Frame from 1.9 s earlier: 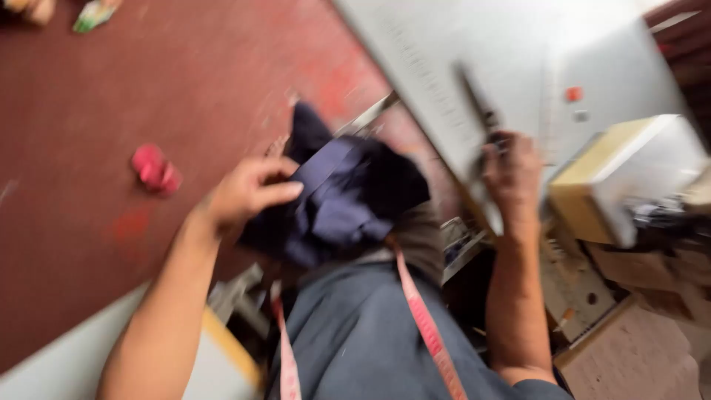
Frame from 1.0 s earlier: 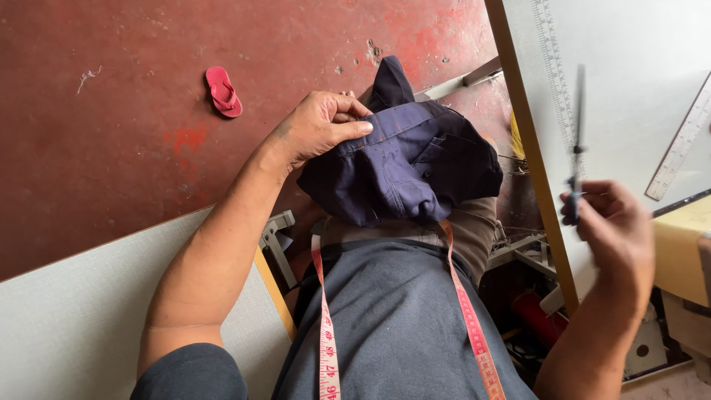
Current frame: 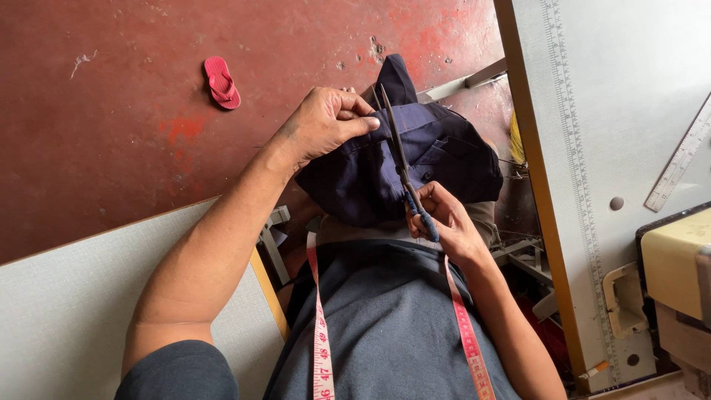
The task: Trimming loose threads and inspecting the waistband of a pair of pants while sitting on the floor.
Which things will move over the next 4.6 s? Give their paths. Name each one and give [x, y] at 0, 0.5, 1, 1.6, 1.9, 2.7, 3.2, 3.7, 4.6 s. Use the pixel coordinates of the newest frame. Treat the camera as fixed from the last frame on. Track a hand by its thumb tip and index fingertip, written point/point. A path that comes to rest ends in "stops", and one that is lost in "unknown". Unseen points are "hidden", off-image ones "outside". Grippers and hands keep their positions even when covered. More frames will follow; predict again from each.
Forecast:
navy blue pants: [402, 161] [402, 161] [402, 162] [401, 162] [401, 164] [400, 163] [394, 164] [388, 169] [398, 167]
large tailor's scissors: [403, 172] [401, 171] [402, 173] [403, 174] [404, 174] [403, 165] [600, 111] [555, 106] [555, 106]
left hand: [377, 125]/[379, 120] [377, 126]/[375, 125] [376, 128]/[376, 127] [374, 127]/[377, 126] [373, 126]/[375, 125] [372, 129]/[374, 129] [359, 103]/[364, 109] [376, 137]/[376, 138] [377, 150]/[371, 152]
right hand: [413, 214]/[411, 201] [409, 214]/[408, 201] [412, 216]/[409, 203] [414, 221]/[412, 207] [413, 218]/[413, 205] [414, 209]/[412, 196] [583, 163]/[604, 144] [426, 166]/[424, 148] [389, 149]/[388, 160]

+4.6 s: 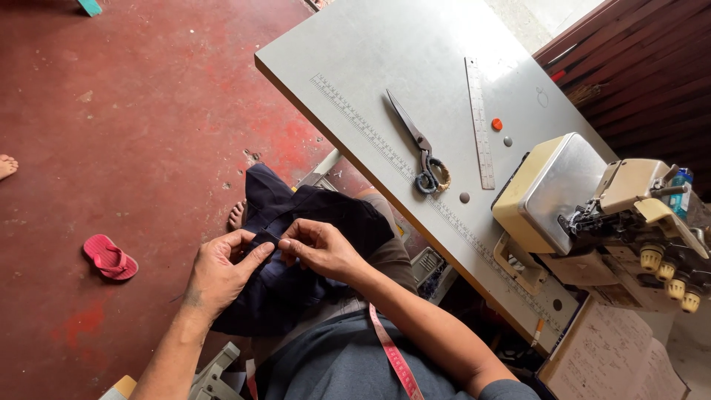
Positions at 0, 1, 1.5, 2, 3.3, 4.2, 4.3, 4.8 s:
navy blue pants: [298, 253] [284, 258] [282, 250] [292, 258] [292, 236] [288, 234] [288, 235] [296, 240]
left hand: [272, 247]/[268, 250] [248, 254]/[244, 254] [244, 277]/[238, 277] [267, 285]/[265, 284] [268, 277]/[265, 268] [263, 223]/[257, 224] [260, 218]/[258, 223] [265, 217]/[264, 222]
right hand: [281, 243]/[285, 251] [298, 224]/[302, 222] [296, 186]/[304, 186] [288, 224]/[294, 222] [278, 268]/[287, 266] [290, 218]/[290, 219] [293, 214]/[291, 219] [293, 224]/[293, 227]

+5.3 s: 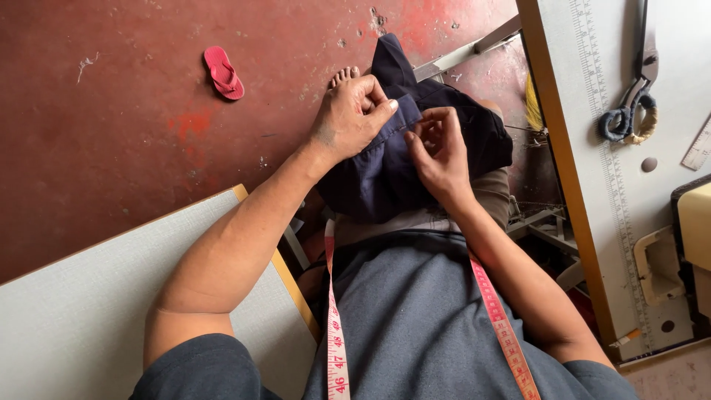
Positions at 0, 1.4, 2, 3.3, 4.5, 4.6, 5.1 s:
large tailor's scissors: [647, 67] [647, 67] [647, 67] [647, 67] [441, 128] stops
left hand: [391, 106]/[378, 115] [397, 121]/[395, 125] [383, 97]/[369, 107] [388, 95]/[389, 98] [391, 89]/[387, 98] stops
right hand: [408, 139]/[421, 121] [407, 137]/[413, 149] [394, 174]/[398, 171] [554, 53]/[584, 26] [405, 127]/[423, 130] [401, 129]/[422, 134] [403, 135]/[427, 134]

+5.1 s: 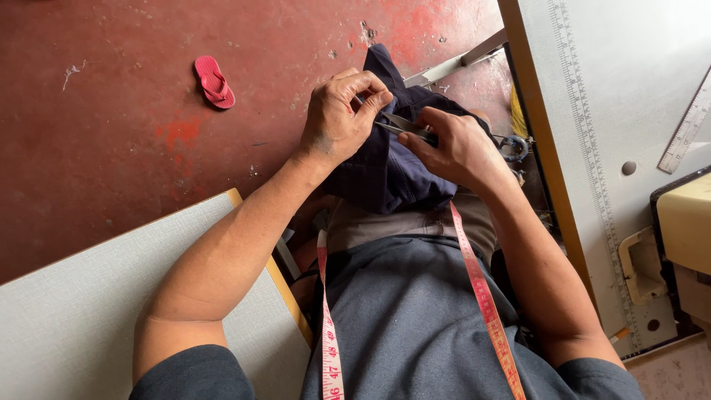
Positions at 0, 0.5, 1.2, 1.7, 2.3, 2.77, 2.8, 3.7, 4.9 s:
navy blue pants: [394, 150] [395, 147] [403, 141] [397, 146] [410, 143] stops
large tailor's scissors: [437, 136] [465, 122] [597, 79] [455, 134] [465, 134] [443, 157] [444, 157] [443, 152] [439, 153]
left hand: [390, 96]/[383, 104] [379, 100]/[371, 99] [364, 111]/[358, 114] [394, 134]/[395, 132] [395, 136]/[395, 134] [394, 137]/[396, 132] [394, 137]/[396, 133] [392, 135]/[391, 133] [393, 137]/[397, 133]
right hand: [399, 140]/[423, 139] [432, 120]/[443, 118] [578, 50]/[581, 54] [415, 127]/[420, 116] [458, 109]/[447, 113] [417, 152]/[429, 153] [416, 152]/[428, 152] [410, 144]/[426, 143] [409, 146]/[425, 144]

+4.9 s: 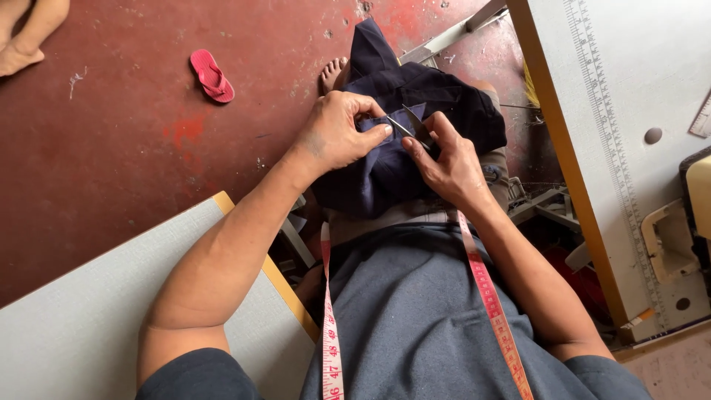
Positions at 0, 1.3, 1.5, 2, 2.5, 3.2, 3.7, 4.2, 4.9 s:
large tailor's scissors: [431, 146] [431, 147] [431, 147] [442, 143] [449, 141] [448, 143] [435, 146] stops
right hand: [403, 139]/[420, 135] [404, 137]/[419, 137] [404, 138]/[419, 138] [415, 131]/[429, 133] [428, 127]/[438, 126] [430, 126]/[432, 126] [409, 133]/[426, 134] stops

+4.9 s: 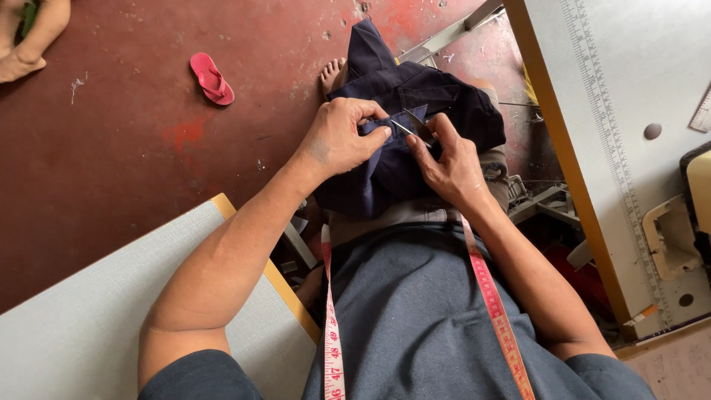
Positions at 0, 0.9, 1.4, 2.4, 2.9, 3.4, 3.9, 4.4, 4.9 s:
large tailor's scissors: [433, 147] [432, 146] [432, 144] [432, 144] [430, 143] [429, 142] [617, 67] [642, 64] [642, 64]
right hand: [408, 136]/[423, 137] [407, 136]/[423, 135] [407, 133]/[422, 134] [408, 135]/[423, 134] [404, 134]/[421, 133] [401, 131]/[417, 132] [601, 26]/[603, 30] [504, 74]/[513, 65] [383, 117]/[393, 120]

